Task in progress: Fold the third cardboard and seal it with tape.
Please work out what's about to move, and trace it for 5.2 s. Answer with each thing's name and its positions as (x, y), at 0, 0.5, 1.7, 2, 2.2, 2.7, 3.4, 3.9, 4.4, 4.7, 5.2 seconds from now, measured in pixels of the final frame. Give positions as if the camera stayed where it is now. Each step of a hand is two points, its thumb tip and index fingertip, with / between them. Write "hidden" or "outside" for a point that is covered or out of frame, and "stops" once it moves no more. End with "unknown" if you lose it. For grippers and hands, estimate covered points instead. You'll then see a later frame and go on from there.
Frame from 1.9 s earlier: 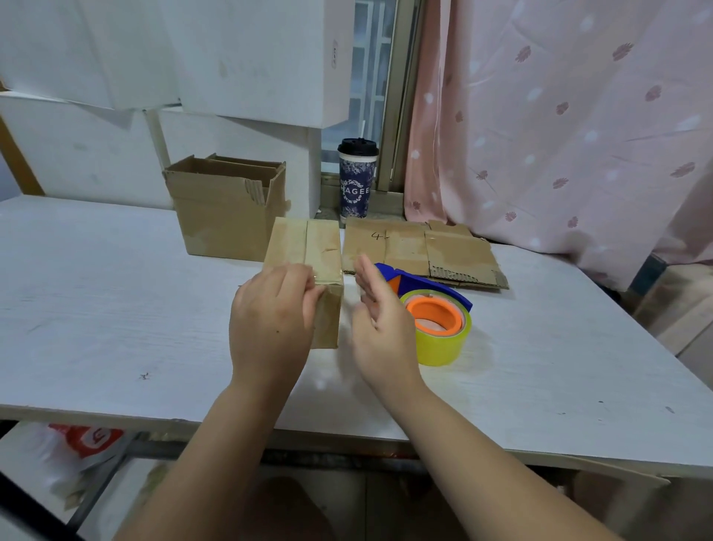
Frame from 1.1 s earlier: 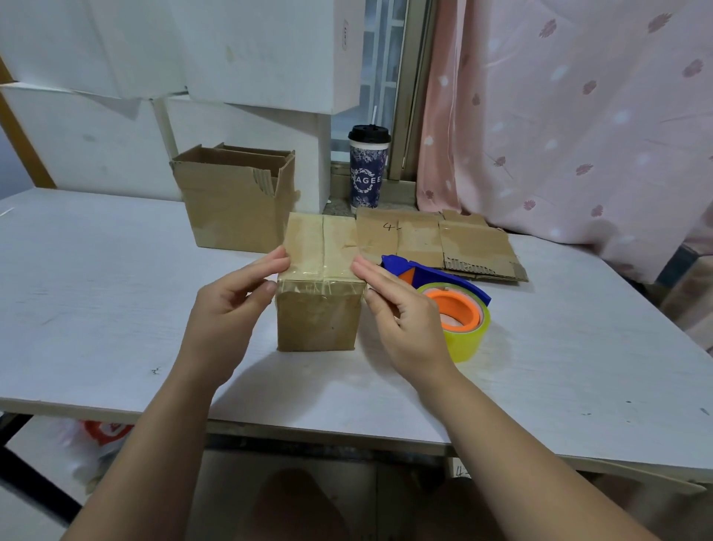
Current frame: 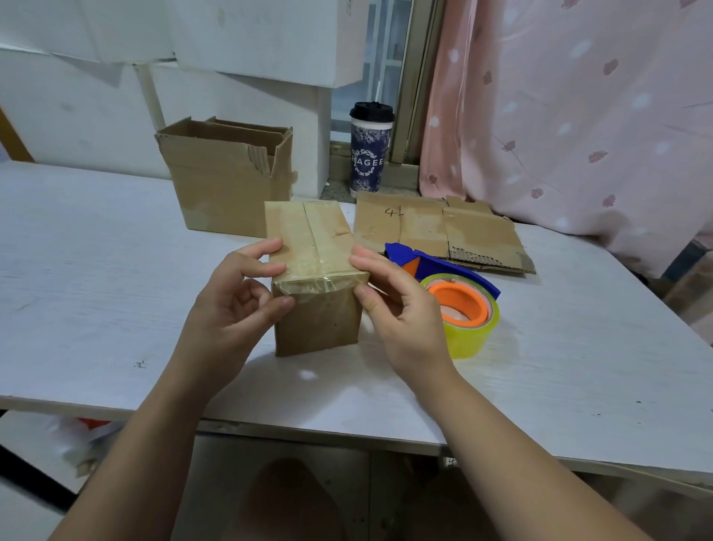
small cardboard box marked 2-2: (315, 278) (315, 279) (314, 281) (314, 282) (313, 280) (314, 280) (256, 299) (272, 285) (263, 258) (266, 273) (261, 272)
left hand: (295, 302)/(286, 277) (315, 302)/(304, 265) (313, 279)/(311, 271) (321, 287)/(313, 274) (315, 282)/(308, 273) (280, 273)/(317, 262) (237, 199)/(246, 199) (185, 242)/(194, 209) (183, 251)/(176, 205) (184, 254)/(184, 202) (217, 228)/(245, 238)
right hand: (358, 288)/(351, 258) (356, 280)/(349, 258) (334, 283)/(328, 258) (330, 280)/(326, 265) (336, 279)/(328, 262) (346, 279)/(330, 260) (275, 349)/(311, 290) (303, 267)/(358, 230) (313, 312)/(364, 205) (317, 280)/(317, 242) (328, 294)/(286, 243)

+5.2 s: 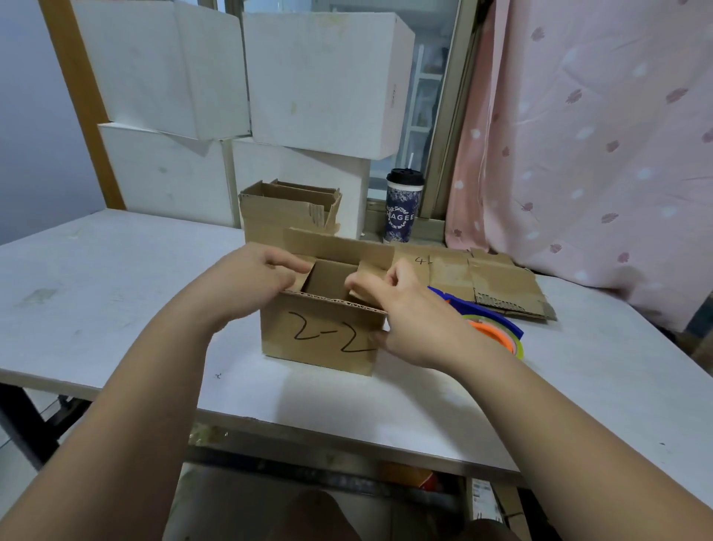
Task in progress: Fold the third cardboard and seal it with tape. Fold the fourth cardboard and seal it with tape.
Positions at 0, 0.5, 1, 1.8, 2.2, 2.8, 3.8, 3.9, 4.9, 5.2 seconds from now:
small cardboard box marked 2-2: (326, 303) (326, 286) (274, 259) (271, 237) stops
cardboard box with torn corrugated flap: (472, 281) (472, 281) (472, 281) (472, 281) (472, 281) (469, 276) (506, 216) (502, 203) (350, 317) (365, 317)
left hand: (294, 268)/(316, 276) (299, 255)/(278, 240) (245, 276)/(233, 266) (264, 265)/(254, 253) (398, 241)/(403, 236) (453, 277)/(438, 277) (530, 207)/(461, 192) (508, 206)/(470, 182) (273, 266)/(285, 234) (307, 265)/(315, 236)
right hand: (375, 325)/(345, 282) (359, 295)/(385, 254) (308, 289)/(329, 253) (316, 300)/(330, 273) (425, 264)/(412, 256) (499, 299)/(516, 297) (516, 225)/(555, 205) (529, 213)/(563, 194) (372, 337)/(411, 241) (382, 344)/(408, 253)

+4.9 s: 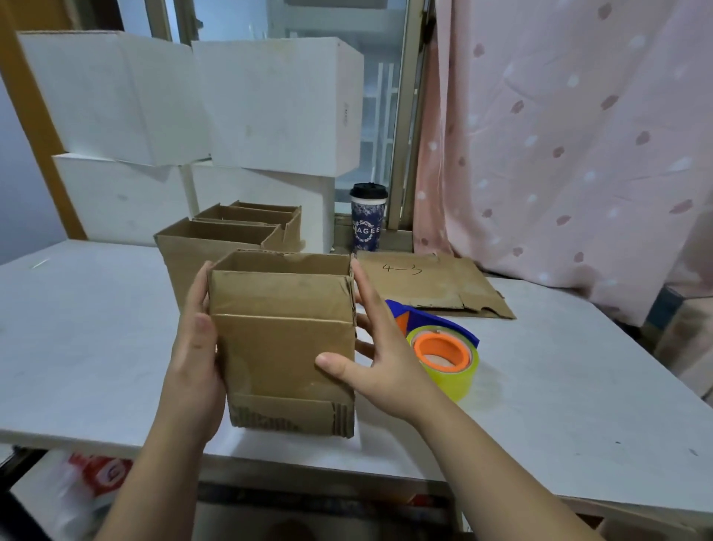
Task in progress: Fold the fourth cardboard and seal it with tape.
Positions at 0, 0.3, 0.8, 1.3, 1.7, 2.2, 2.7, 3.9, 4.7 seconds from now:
cardboard box with torn corrugated flap: (285, 341) (299, 342) (307, 343) (304, 344) (306, 345) (307, 356) (308, 304) (313, 351) (320, 353)
left hand: (199, 295)/(222, 260) (235, 292)/(245, 261) (299, 294)/(272, 300) (261, 314)/(227, 267) (254, 311)/(226, 261) (254, 296)/(269, 305) (217, 266)/(269, 276) (236, 319)/(270, 327) (283, 330)/(275, 297)
right hand: (311, 360)/(347, 260) (325, 365)/(346, 271) (316, 372)/(330, 285) (347, 302)/(328, 316) (351, 304)/(372, 256) (347, 304)/(341, 316) (306, 311)/(308, 310) (330, 420)/(359, 310) (353, 337)/(364, 319)

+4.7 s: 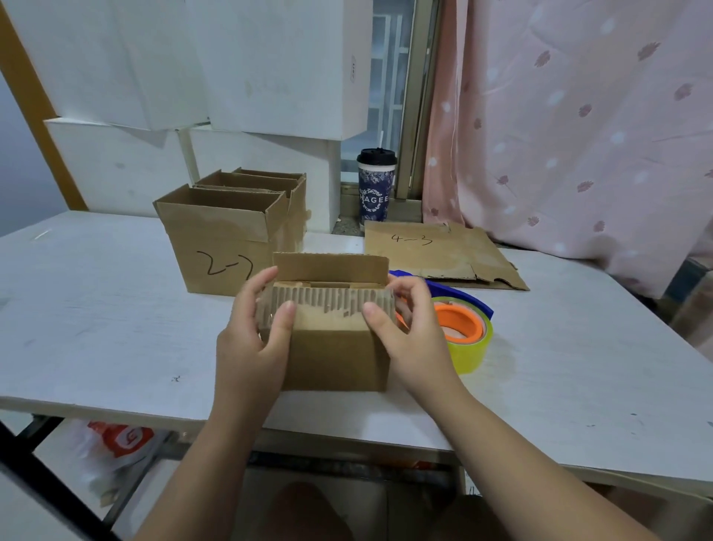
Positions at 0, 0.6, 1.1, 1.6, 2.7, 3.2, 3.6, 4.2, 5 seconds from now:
cardboard box with torn corrugated flap: (330, 323) (340, 332) (335, 330) (336, 328) (373, 320) stops
blue and orange tape dispenser with yellow tape: (455, 322) (455, 322) (455, 322) (451, 309) (449, 206) (408, 224) (376, 223) (347, 222) (347, 225)
left hand: (290, 300)/(282, 266) (308, 310)/(322, 277) (345, 312)/(344, 305) (343, 316)/(339, 306) (425, 204)/(400, 211) (342, 239)/(330, 226) (305, 259)/(277, 238) (310, 276)/(284, 260) (308, 288)/(288, 268)
right hand: (363, 307)/(375, 289) (367, 305)/(373, 297) (455, 301)/(439, 267) (450, 319)/(448, 319) (432, 226)/(440, 220) (418, 250)/(429, 185) (395, 252)/(400, 184) (375, 259)/(406, 199) (404, 251)/(409, 190)

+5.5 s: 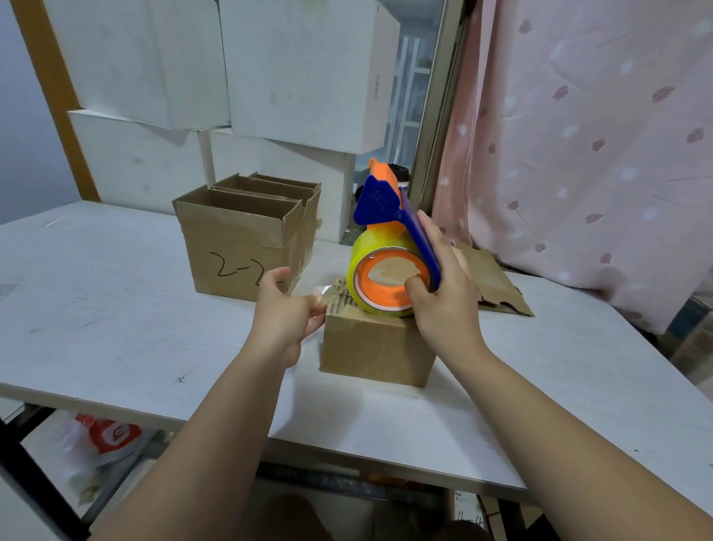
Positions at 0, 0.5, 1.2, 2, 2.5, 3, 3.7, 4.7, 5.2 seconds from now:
cardboard box with torn corrugated flap: (378, 334) (378, 334) (381, 334) (388, 334) (390, 330) (390, 330) (393, 328) (377, 322) (348, 315)
blue and orange tape dispenser with yellow tape: (390, 248) (387, 246) (389, 244) (405, 249) (446, 253) (464, 250) (487, 310) (479, 318) (497, 325)
left hand: (316, 297)/(290, 266) (319, 297)/(297, 267) (359, 300)/(334, 283) (384, 317)/(360, 270) (387, 319)/(362, 273) (380, 317)/(360, 278) (386, 321)/(363, 283) (446, 331)/(426, 288) (405, 324)/(389, 292)
right hand: (413, 275)/(422, 210) (411, 264)/(422, 209) (407, 269)/(424, 211) (427, 272)/(437, 217) (467, 275)/(469, 230) (490, 281)/(483, 230) (504, 337)/(510, 291) (498, 338)/(500, 288) (520, 347)/(515, 303)

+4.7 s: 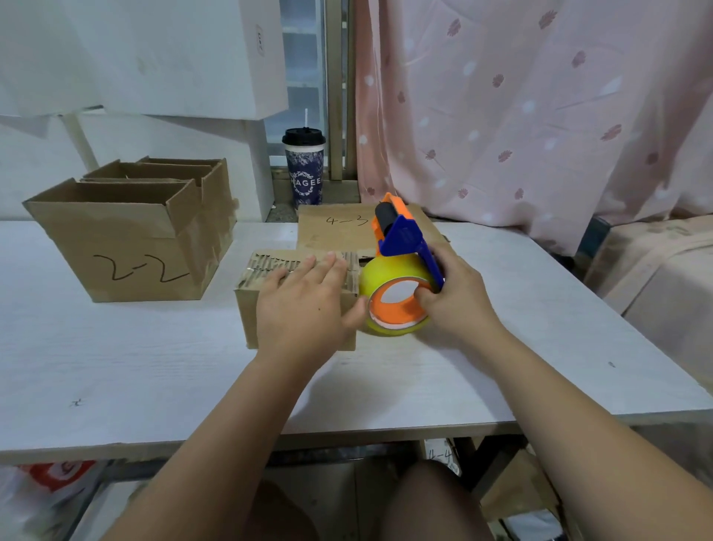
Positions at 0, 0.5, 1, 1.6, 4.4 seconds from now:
cardboard box with torn corrugated flap: (297, 297) (263, 296) (258, 297) (256, 295) (262, 290)
blue and orange tape dispenser with yellow tape: (399, 273) (417, 276) (419, 293) (402, 310) (437, 333)
left hand: (363, 292)/(341, 253) (320, 293)/(303, 263) (312, 293)/(296, 280) (312, 297)/(299, 264) (327, 317)/(311, 303)
right hand: (419, 289)/(414, 240) (440, 293)/(430, 251) (444, 297)/(409, 233) (425, 291)/(370, 244) (415, 361)/(387, 362)

